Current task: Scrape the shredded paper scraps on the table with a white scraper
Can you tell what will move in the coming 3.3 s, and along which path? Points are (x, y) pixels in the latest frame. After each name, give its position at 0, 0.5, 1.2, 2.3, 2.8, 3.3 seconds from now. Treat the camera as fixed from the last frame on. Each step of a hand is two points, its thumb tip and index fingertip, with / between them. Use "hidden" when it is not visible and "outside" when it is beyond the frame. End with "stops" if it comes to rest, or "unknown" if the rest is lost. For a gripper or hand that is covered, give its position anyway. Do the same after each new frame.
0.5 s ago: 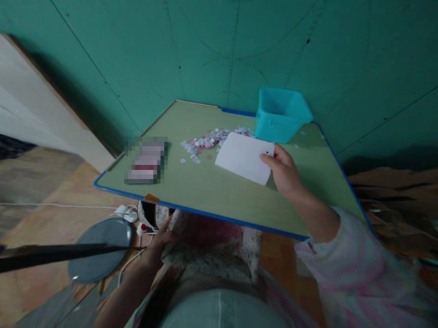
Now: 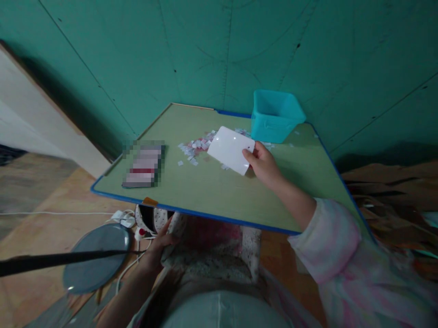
white plastic scraper: (231, 150) (232, 158) (214, 178) (210, 190) (210, 193) (223, 167)
white speckled bin: (212, 246) (213, 247) (212, 243) hidden hidden (212, 234)
left hand: (178, 239)/(184, 217) (174, 258)/(173, 244) (170, 259)/(166, 240) unknown
right hand: (242, 152)/(242, 148) (245, 155)/(246, 152) (229, 176)/(232, 175) (227, 190)/(226, 187) (227, 192)/(226, 187) (236, 168)/(238, 165)

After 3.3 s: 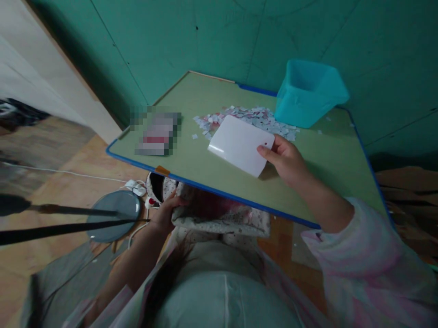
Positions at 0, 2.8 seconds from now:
white plastic scraper: (241, 145) (268, 131)
left hand: (186, 203)/(190, 189) (179, 201)/(177, 188)
right hand: (256, 147)/(258, 144) (286, 128)/(284, 131)

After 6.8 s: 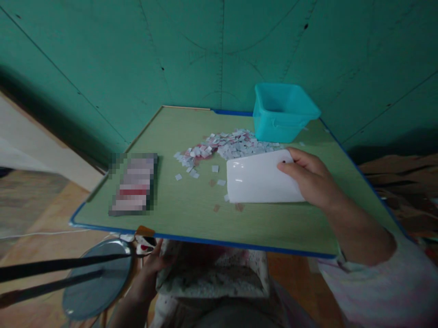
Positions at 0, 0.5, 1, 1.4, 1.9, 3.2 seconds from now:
white plastic scraper: (264, 178) (272, 164) (267, 163) (275, 169) (246, 166) (228, 189)
right hand: (277, 163)/(283, 169) (289, 154)/(294, 161) (283, 155)/(287, 163) (290, 156)/(291, 160) (264, 162)/(261, 162) (246, 183)/(245, 182)

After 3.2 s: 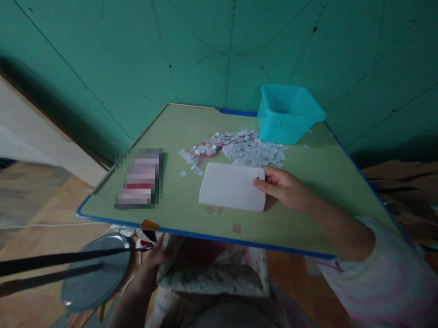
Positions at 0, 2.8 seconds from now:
white plastic scraper: (233, 187) (219, 206)
right hand: (251, 182)/(249, 181) (240, 205)/(238, 203)

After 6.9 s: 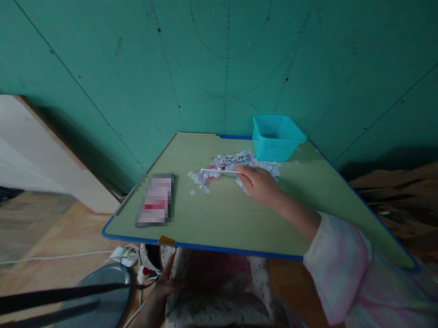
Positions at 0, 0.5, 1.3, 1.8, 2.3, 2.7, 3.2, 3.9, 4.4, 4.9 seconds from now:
white plastic scraper: (222, 171) (241, 177) (234, 189) (232, 189) (232, 193) (228, 202) (222, 211) (218, 216) (217, 220) (217, 224)
left hand: (182, 281)/(177, 251) (183, 284)/(178, 250) (177, 286)/(171, 251) (181, 284)/(179, 253) (178, 287)/(178, 255) stops
right hand: (238, 176)/(230, 172) (255, 176)/(252, 171) (249, 193)/(247, 190) (246, 192)/(246, 190) (246, 194)/(247, 192) (242, 200)/(244, 197) (237, 210)/(239, 205) (233, 216)/(235, 211) (233, 220)/(234, 214) (232, 223)/(234, 217)

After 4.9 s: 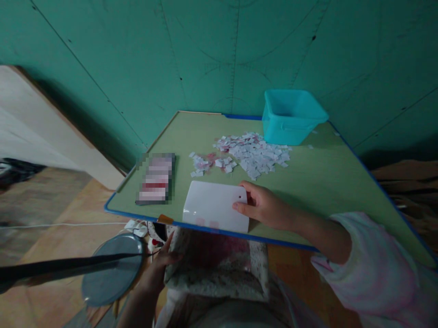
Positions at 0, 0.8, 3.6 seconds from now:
white plastic scraper: (216, 207) hidden (277, 158)

